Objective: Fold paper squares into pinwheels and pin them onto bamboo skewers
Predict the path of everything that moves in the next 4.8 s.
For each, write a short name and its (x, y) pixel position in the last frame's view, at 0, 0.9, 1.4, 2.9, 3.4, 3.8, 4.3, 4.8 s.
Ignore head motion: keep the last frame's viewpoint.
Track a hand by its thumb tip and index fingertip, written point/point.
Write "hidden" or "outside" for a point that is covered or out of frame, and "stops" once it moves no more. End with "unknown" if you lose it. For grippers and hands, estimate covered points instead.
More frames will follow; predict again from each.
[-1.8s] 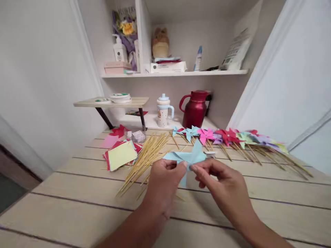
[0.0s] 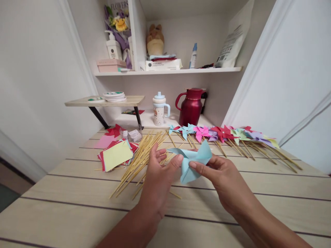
light blue paper pinwheel: (190, 161) (187, 163) (189, 163) (180, 160) (179, 155) (180, 157) (182, 158) (184, 159)
left hand: (177, 154)/(159, 143) (189, 162)/(186, 167) (189, 162)/(187, 169) (177, 153)/(175, 168) (177, 154)/(175, 165) (180, 156)/(178, 164) (183, 157)/(181, 165) (185, 159)/(183, 164)
right hand: (190, 162)/(186, 159) (186, 166)/(183, 163) (188, 165)/(185, 163) (192, 179)/(186, 176) (186, 169)/(188, 170) (190, 166)/(190, 169) (190, 163)/(193, 168) (190, 165)/(194, 170)

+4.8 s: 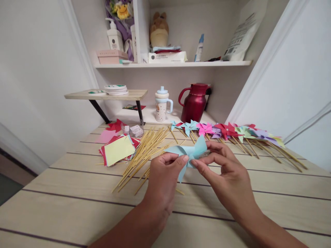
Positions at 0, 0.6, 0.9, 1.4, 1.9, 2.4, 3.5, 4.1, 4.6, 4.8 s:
left hand: (190, 155)/(188, 160) (192, 156)/(188, 164) (188, 155)/(186, 163) (189, 155)/(187, 163) (191, 158)/(189, 166) (193, 157)/(194, 166) (193, 159)/(189, 162) (194, 159)/(192, 164) (195, 159)/(194, 164) (193, 158)/(193, 164)
right hand: (195, 161)/(199, 167) (193, 161)/(198, 168) (197, 158)/(198, 151) (191, 162)/(187, 152) (193, 160)/(190, 157) (195, 159)/(192, 157) (196, 160)/(192, 157) (195, 160)/(191, 155) (195, 161)/(191, 155) (194, 160)/(189, 154)

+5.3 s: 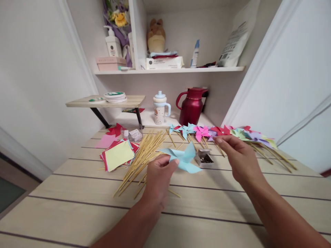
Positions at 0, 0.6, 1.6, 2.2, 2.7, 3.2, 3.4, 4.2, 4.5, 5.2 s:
light blue paper pinwheel: (182, 158) (179, 152) (181, 156) (170, 150) (176, 153) (179, 155) stops
small metal thumbtack: hidden hidden hidden hidden (192, 183) (192, 183) (192, 183) (191, 178) (191, 177) (192, 175)
left hand: (181, 159)/(180, 167) (180, 153)/(176, 152) (182, 159)/(179, 161) (173, 153)/(169, 154) (179, 156)/(176, 156) (182, 158)/(179, 160) stops
right hand: (217, 139)/(215, 141) (205, 155)/(205, 157) (205, 153)/(207, 158) (190, 189)/(189, 193) (199, 165)/(199, 173) (191, 180)/(193, 180) (191, 179)/(192, 180) (192, 177)/(193, 182) (193, 178)/(193, 180) (195, 168)/(196, 173)

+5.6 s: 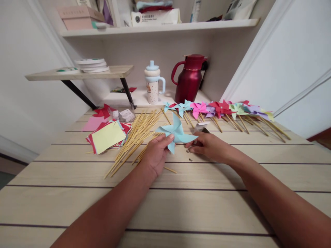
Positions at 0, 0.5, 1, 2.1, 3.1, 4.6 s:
light blue paper pinwheel: (176, 132) (176, 133) (177, 133) (177, 133) (177, 134) (141, 120)
small metal thumbtack: (188, 150) (199, 163) (214, 179) (214, 180) hidden hidden
left hand: (177, 135)/(175, 138) (178, 135)/(176, 138) (179, 135)/(176, 138) (180, 136)/(177, 138) (180, 137)/(177, 138) (142, 123)/(141, 128)
right hand: (192, 149)/(188, 149) (189, 151)/(195, 156) (189, 152)/(201, 156) (218, 180)/(218, 180) (217, 178)/(218, 183) (189, 122)/(187, 122)

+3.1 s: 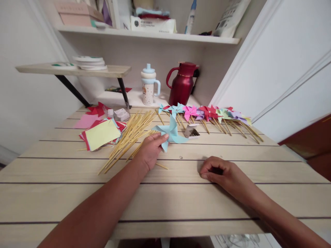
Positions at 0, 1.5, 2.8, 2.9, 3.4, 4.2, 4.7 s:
light blue paper pinwheel: (170, 133) (137, 119) (138, 122) (137, 121) (140, 122) (137, 121) (158, 120)
left hand: (173, 136)/(170, 137) (138, 122)/(137, 127) (139, 123)/(138, 130) (139, 123)/(138, 129) (141, 124)/(139, 132) (138, 123)/(138, 131) (157, 123)/(157, 124)
right hand: (204, 173)/(205, 177) (181, 123)/(180, 123) (155, 116)/(157, 114) (155, 116)/(156, 114) (161, 116)/(163, 114) (154, 116)/(157, 114) (183, 149)/(185, 153)

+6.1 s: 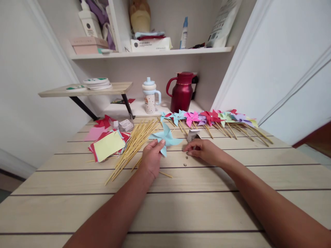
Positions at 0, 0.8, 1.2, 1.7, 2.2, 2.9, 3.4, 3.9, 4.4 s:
light blue paper pinwheel: (166, 138) (166, 139) (166, 139) (168, 139) (165, 138) (170, 138) (175, 138) stops
small metal thumbtack: (187, 157) (189, 157) (189, 157) (190, 158) (188, 144) (180, 148) (178, 147) stops
left hand: (168, 140)/(165, 141) (168, 141)/(166, 141) (169, 141)/(166, 141) (169, 141)/(167, 142) (164, 141)/(164, 142) (169, 142)/(168, 145) (175, 144)/(173, 147) (174, 144)/(170, 143) (176, 144)/(174, 143)
right hand: (189, 153)/(184, 152) (193, 158)/(189, 158) (193, 158)/(190, 158) (194, 158)/(192, 159) (188, 143)/(191, 145) (181, 146)/(182, 148) stops

